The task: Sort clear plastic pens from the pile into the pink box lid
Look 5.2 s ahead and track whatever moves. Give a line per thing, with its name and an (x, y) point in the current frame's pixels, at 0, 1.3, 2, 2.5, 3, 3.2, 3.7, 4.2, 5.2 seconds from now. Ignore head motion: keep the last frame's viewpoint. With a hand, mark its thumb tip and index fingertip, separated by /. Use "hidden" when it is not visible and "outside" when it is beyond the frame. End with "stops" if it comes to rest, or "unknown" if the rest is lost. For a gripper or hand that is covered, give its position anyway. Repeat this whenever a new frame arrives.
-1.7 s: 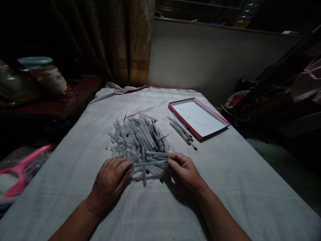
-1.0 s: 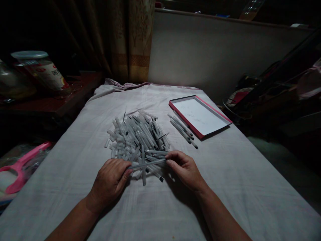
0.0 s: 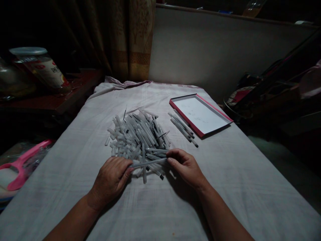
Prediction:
clear plastic pen: (148, 163) (146, 161) (149, 164) (127, 149) (148, 168) (146, 167) (161, 157) (155, 128) hidden
left hand: (131, 169)/(132, 167) (131, 167)/(130, 168) (132, 169)/(132, 167) (115, 156)/(114, 154) (135, 170)/(136, 167) (134, 168)/(135, 165) (111, 156)/(105, 172) (121, 156)/(124, 149) (120, 155)/(123, 150)
right hand: (167, 159)/(166, 156) (181, 161)/(178, 161) (174, 159)/(174, 166) (186, 152)/(186, 158) (164, 163)/(173, 177) (163, 165)/(170, 178) (175, 158)/(174, 163) (154, 132)/(158, 136) (193, 136)/(191, 135)

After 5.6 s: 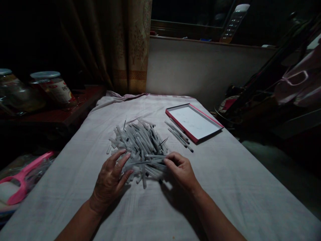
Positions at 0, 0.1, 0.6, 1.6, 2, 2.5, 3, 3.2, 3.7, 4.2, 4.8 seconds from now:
clear plastic pen: (149, 161) (145, 163) (147, 164) (145, 165) (146, 165) (147, 165) (140, 160) (142, 160) (144, 163) (127, 155) (143, 161)
thin pen refill: hidden hidden hidden hidden hidden hidden hidden hidden hidden (177, 145) (169, 144)
left hand: (128, 168)/(130, 156) (130, 170)/(131, 162) (131, 173)/(132, 169) (131, 172)/(130, 169) (131, 172)/(131, 170) (131, 173)/(132, 170) (125, 168)/(126, 167) (127, 169)/(127, 165) (129, 170)/(129, 166) (118, 162)/(117, 159) (129, 170)/(132, 165)
right hand: (165, 158)/(166, 163) (162, 160)/(163, 165) (161, 159)/(164, 164) (161, 162)/(161, 166) (162, 163)/(162, 163) (162, 162)/(161, 161) (178, 149)/(177, 150) (177, 152)/(173, 153) (168, 156)/(166, 165) (191, 148)/(190, 151) (172, 154)/(172, 162)

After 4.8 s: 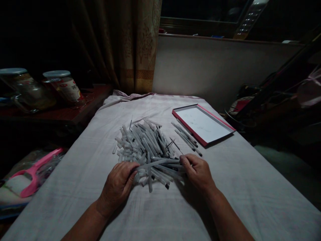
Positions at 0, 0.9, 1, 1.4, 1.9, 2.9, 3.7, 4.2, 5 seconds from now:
clear plastic pen: (151, 164) (184, 149) (183, 149) hidden hidden hidden hidden hidden hidden
clear plastic pen: hidden (183, 138) (183, 138) (183, 138) (183, 138) (185, 140) (146, 170) (149, 171) (152, 170)
left hand: (136, 172)/(139, 167) (126, 162)/(128, 156) (125, 161)/(126, 154) (123, 159)/(124, 151) (122, 159)/(124, 151) (121, 159)/(123, 152) (137, 174)/(138, 172) (141, 178)/(140, 175) (142, 178)/(141, 179)
right hand: (181, 157)/(180, 165) (195, 154)/(192, 154) (191, 154)/(189, 154) (172, 148)/(169, 143) (181, 144)/(178, 147) (195, 150)/(195, 152) (165, 165)/(167, 169) (165, 168)/(167, 168) (167, 169)/(166, 167)

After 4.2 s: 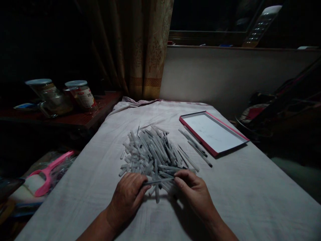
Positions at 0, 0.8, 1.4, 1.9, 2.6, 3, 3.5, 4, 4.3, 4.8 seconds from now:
clear plastic pen: (160, 181) (161, 179) (163, 182) (159, 176) (163, 177) (164, 174) (156, 169) (165, 178) (162, 179) (195, 156)
left hand: (149, 187)/(147, 183) (150, 186)/(148, 187) (151, 187)/(149, 189) (147, 183)/(145, 185) (148, 183)/(148, 181) (146, 181)/(147, 178) (141, 176)/(144, 170) (149, 186)/(154, 177) (150, 184)/(150, 180) (137, 171)/(137, 171)
right hand: (174, 177)/(175, 177) (175, 178)/(174, 176) (176, 175)/(175, 179) (191, 164)/(190, 167) (184, 171)/(179, 172) (187, 170)/(184, 175) (198, 164)/(195, 165) (177, 176)/(182, 191) (174, 175)/(179, 189) (205, 160)/(203, 161)

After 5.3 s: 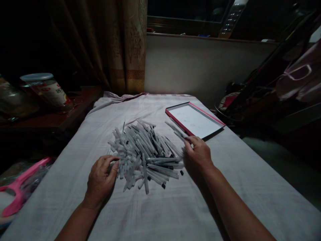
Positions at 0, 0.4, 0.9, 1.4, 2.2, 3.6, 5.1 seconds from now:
clear plastic pen: hidden hidden hidden (183, 144) (152, 174) (152, 176) (151, 171)
left hand: (117, 162)/(117, 160) (115, 161)/(116, 158) (115, 161)/(117, 158) (115, 161)/(116, 158) (135, 180)/(137, 176) (139, 185)/(137, 183) (134, 181)/(136, 177)
right hand: (185, 141)/(182, 138) (174, 132)/(178, 130) (176, 138)/(182, 138) (191, 146)/(190, 147) (167, 169)/(167, 176) (168, 171)/(167, 171) (168, 163)/(168, 165)

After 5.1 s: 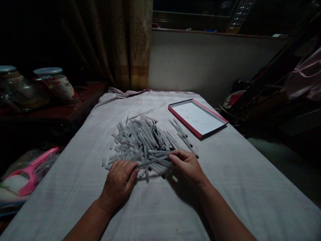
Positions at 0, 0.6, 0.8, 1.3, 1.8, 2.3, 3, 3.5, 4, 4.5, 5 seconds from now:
clear plastic pen: (152, 161) (141, 156) (144, 156) (151, 167) (178, 143) hidden hidden hidden hidden hidden hidden
clear plastic pen: (188, 145) (188, 145) (188, 145) (188, 145) (188, 145) (187, 143) (178, 141) (152, 165) stops
left hand: (136, 170)/(137, 167) (131, 165)/(132, 161) (132, 166)/(134, 162) (139, 173)/(141, 169) (118, 163)/(120, 170) (122, 160)/(123, 153) (124, 160)/(125, 150) (138, 173)/(139, 169) (139, 172)/(140, 171) stops
right hand: (168, 155)/(168, 157) (183, 146)/(182, 146) (180, 149)/(178, 150) (163, 160)/(168, 174) (184, 147)/(181, 147) (196, 146)/(193, 145) (190, 148)/(187, 149) (164, 158)/(166, 164) (166, 160)/(164, 161) stops

